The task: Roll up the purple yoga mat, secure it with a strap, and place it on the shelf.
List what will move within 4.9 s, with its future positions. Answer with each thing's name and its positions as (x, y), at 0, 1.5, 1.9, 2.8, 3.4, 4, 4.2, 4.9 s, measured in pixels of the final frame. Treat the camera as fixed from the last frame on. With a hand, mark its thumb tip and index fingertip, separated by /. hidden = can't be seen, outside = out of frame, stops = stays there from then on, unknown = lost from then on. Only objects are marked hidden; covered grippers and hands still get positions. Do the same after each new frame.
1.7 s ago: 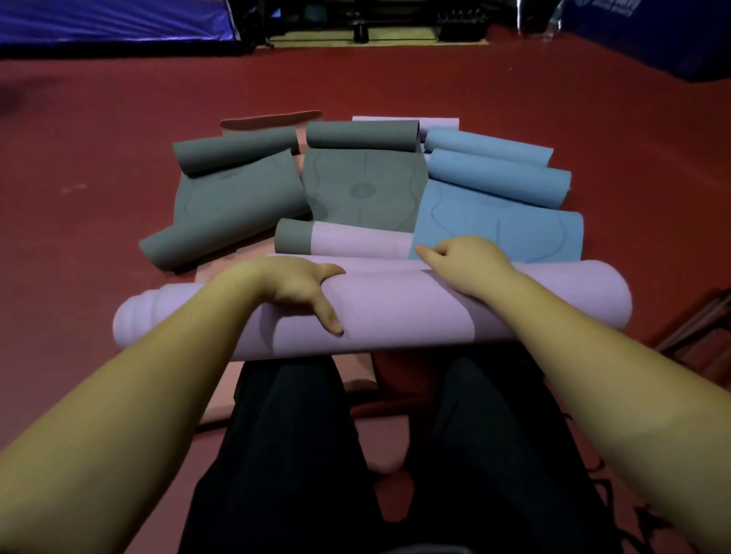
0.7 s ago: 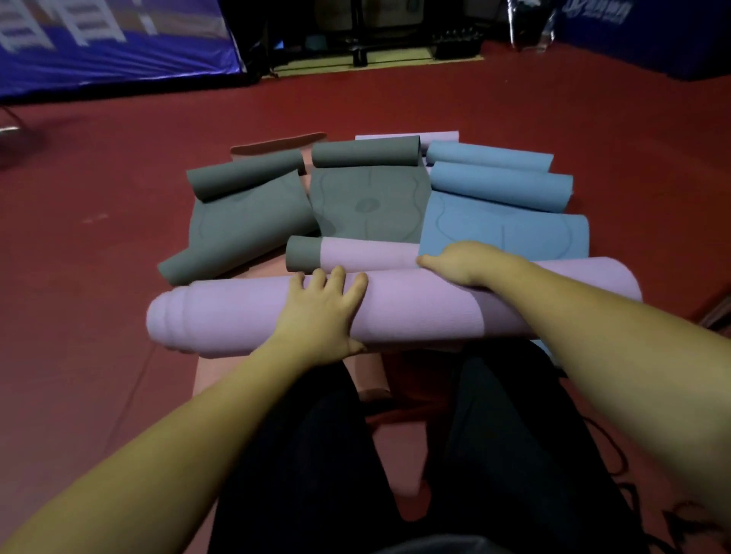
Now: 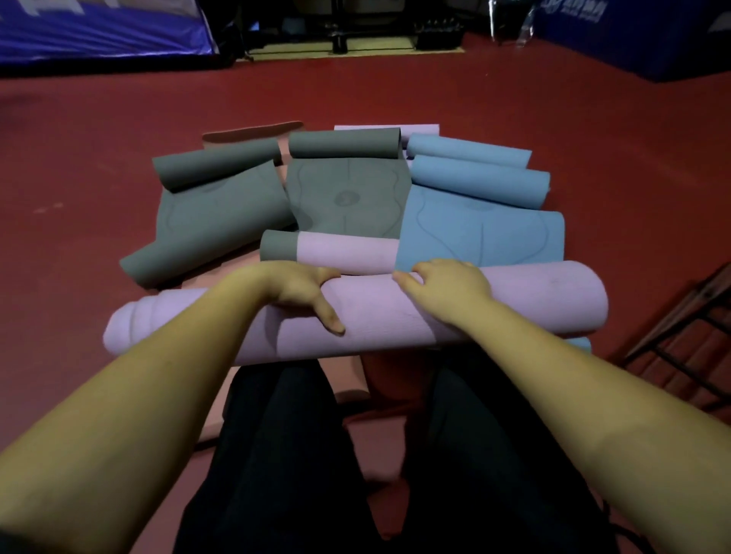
purple yoga mat: (363, 314) (366, 323) (369, 315) (385, 340) (386, 331) (383, 313) (389, 312) (367, 312)
left hand: (339, 331)/(349, 290) (339, 367)/(342, 287) (348, 340)/(347, 274) (342, 389)/(335, 299) (359, 353)/(346, 285) (354, 276)/(338, 230) (347, 266)/(337, 245) (380, 237)/(356, 249)
right hand: (398, 273)/(418, 280) (403, 257)/(413, 269) (392, 266)/(414, 278) (390, 284)/(405, 286) (426, 237)/(420, 233) (429, 238)/(430, 240) (429, 258)/(432, 258) (410, 279)/(416, 267)

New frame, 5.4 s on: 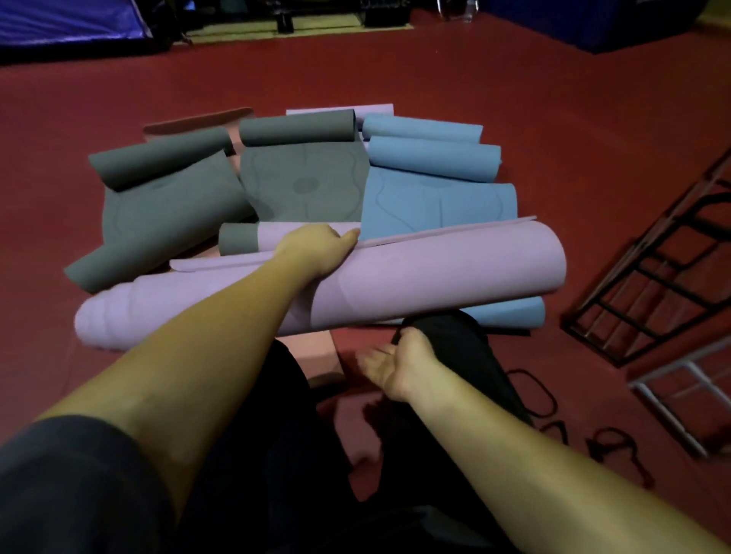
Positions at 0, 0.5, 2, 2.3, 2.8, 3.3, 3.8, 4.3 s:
purple yoga mat: (337, 286) (352, 154) (334, 346) (339, 376) (341, 378) (355, 349) (426, 306) (493, 302)
left hand: (355, 230)/(333, 251) (293, 115)/(299, 139) (235, 193)/(273, 191) (282, 278)/(301, 264) (302, 287)/(299, 294) (320, 246)/(320, 247) (470, 264)/(422, 208) (542, 290)/(521, 246)
right hand: (393, 329)/(370, 334) (401, 176)/(372, 166) (366, 189)/(342, 184) (351, 272)/(338, 265) (355, 270)/(342, 273) (363, 262)/(366, 242) (462, 227)/(461, 228) (554, 364)/(550, 366)

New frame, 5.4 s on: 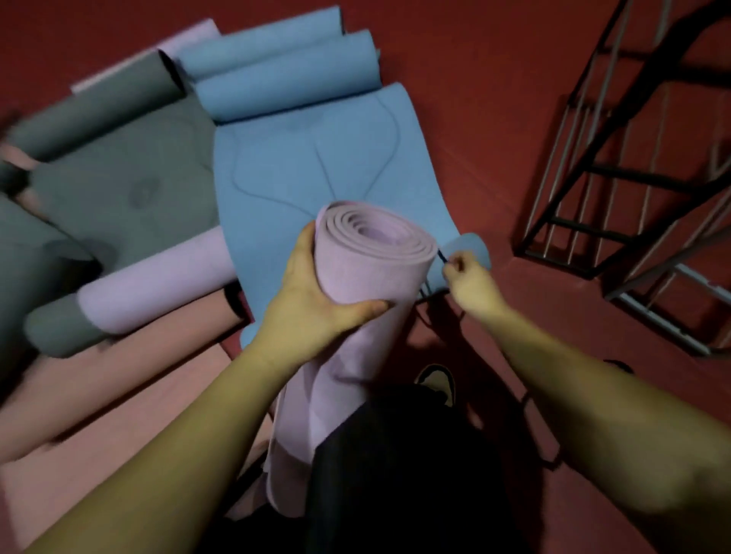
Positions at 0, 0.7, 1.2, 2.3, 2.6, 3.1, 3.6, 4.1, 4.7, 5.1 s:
purple yoga mat: (343, 360) outside outside outside outside outside outside outside outside outside
black strap loop: (436, 274) outside outside outside outside outside outside outside outside outside
left hand: (388, 309)/(322, 215) outside outside outside outside outside outside outside outside outside
right hand: (442, 265)/(443, 266) outside/(14, 403) outside outside outside outside (107, 485)/(97, 467) (121, 446)/(151, 399) (117, 456)/(136, 402) (122, 451)/(132, 414)

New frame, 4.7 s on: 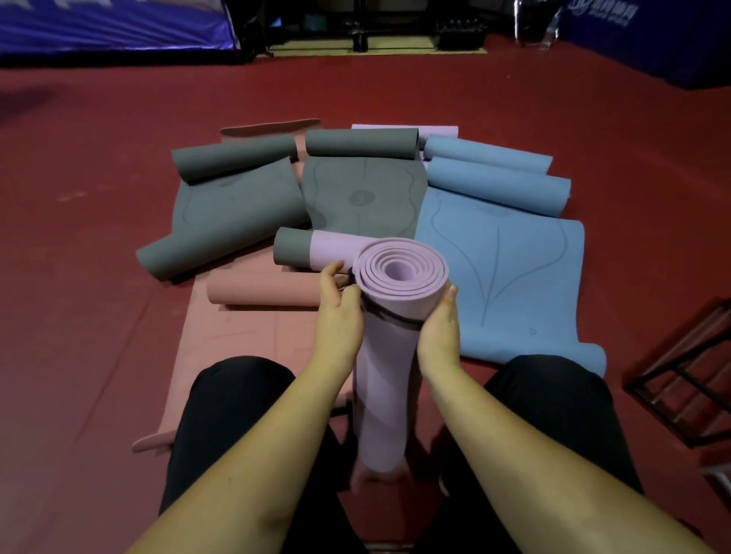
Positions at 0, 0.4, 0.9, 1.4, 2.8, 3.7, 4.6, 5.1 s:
purple yoga mat: (386, 363) (384, 359) (389, 340) (392, 330) (397, 316) (401, 294) (528, 289) (578, 402)
black strap loop: (391, 318) (387, 314) (391, 303) (392, 308) (397, 331) (400, 306) (573, 247) (655, 387)
left hand: (354, 286)/(356, 263) (329, 244)/(347, 260) (348, 267)/(363, 271) (347, 265)/(366, 278) (368, 303)/(387, 311) (364, 292)/(387, 302) (545, 293)/(534, 249) (607, 393)/(607, 372)
right hand: (451, 289)/(442, 280) (439, 292)/(426, 286) (438, 274)/(417, 278) (438, 266)/(420, 278) (428, 304)/(418, 319) (445, 304)/(416, 306) (551, 259)/(524, 290) (621, 389)/(589, 416)

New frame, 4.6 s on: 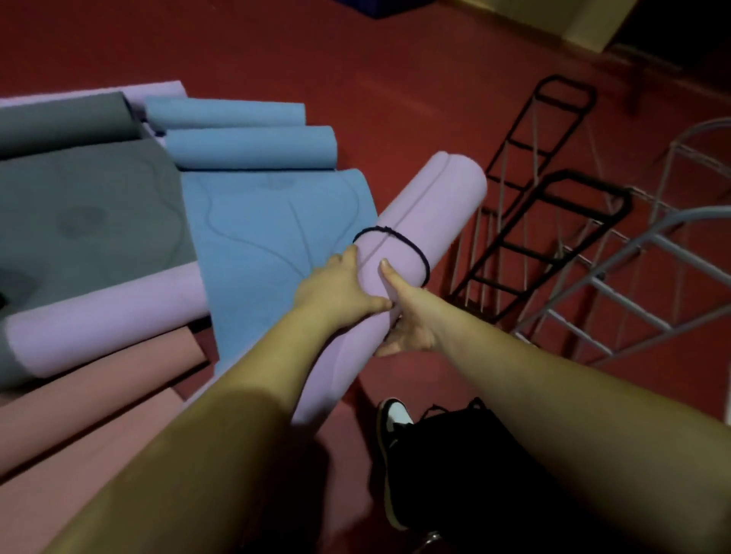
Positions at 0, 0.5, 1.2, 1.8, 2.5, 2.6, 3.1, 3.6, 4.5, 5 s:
purple yoga mat: (371, 303) (443, 381) (471, 382) (485, 378) (518, 365) (526, 358) (545, 356) (554, 362) (571, 322) (574, 324)
black strap loop: (394, 236) (514, 327) (564, 348) (570, 354) (577, 338) (581, 332) (594, 332) (618, 334) (618, 292) (624, 298)
left hand: (391, 303)/(354, 248) (473, 363)/(458, 334) (496, 351)/(459, 348) (501, 355)/(468, 353) (505, 385)/(472, 368) (502, 391)/(482, 364) (513, 401)/(498, 383) (582, 336)/(585, 325) (611, 306)/(607, 306) (610, 307)/(605, 307)
right hand: (381, 262)/(367, 304) (475, 345)/(460, 380) (509, 361)/(481, 382) (513, 370)/(493, 385) (533, 360)/(522, 373) (544, 352)/(531, 369) (513, 405)/(528, 421) (521, 414)/(540, 418) (556, 347)/(570, 368) (576, 375)/(555, 368)

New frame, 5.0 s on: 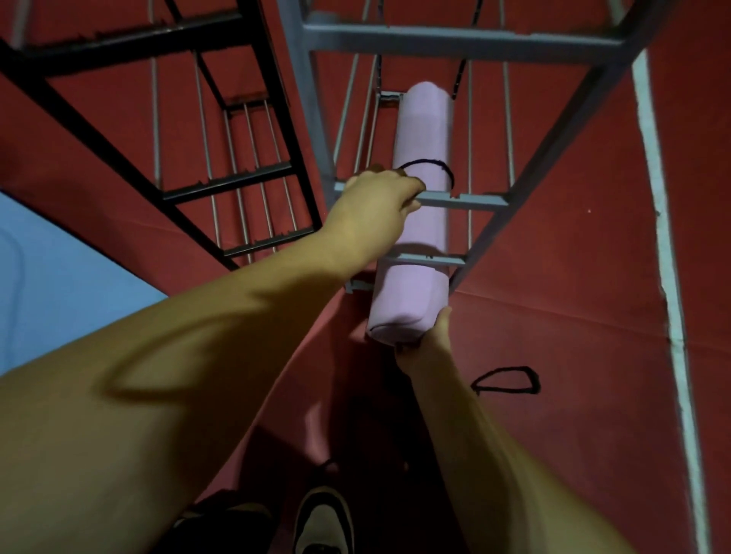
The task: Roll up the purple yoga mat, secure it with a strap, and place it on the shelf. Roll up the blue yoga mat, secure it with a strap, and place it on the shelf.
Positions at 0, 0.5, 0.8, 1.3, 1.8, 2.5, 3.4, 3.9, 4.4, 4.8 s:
purple yoga mat: (418, 217) (416, 186) (415, 178) hidden hidden hidden hidden hidden hidden hidden
black strap loop: (427, 162) (418, 137) (417, 131) (414, 141) stops
blue yoga mat: (40, 280) (40, 280) (40, 280) (40, 280) (40, 280) outside outside hidden hidden hidden
left hand: (413, 195)/(412, 194) (414, 194)/(410, 197) (414, 193)/(410, 194) (151, 419)/(170, 397) unknown
right hand: (446, 303)/(421, 301) (444, 287)/(425, 281) (448, 280)/(426, 290) (236, 373)/(227, 402) outside (76, 537)/(54, 479) outside unknown

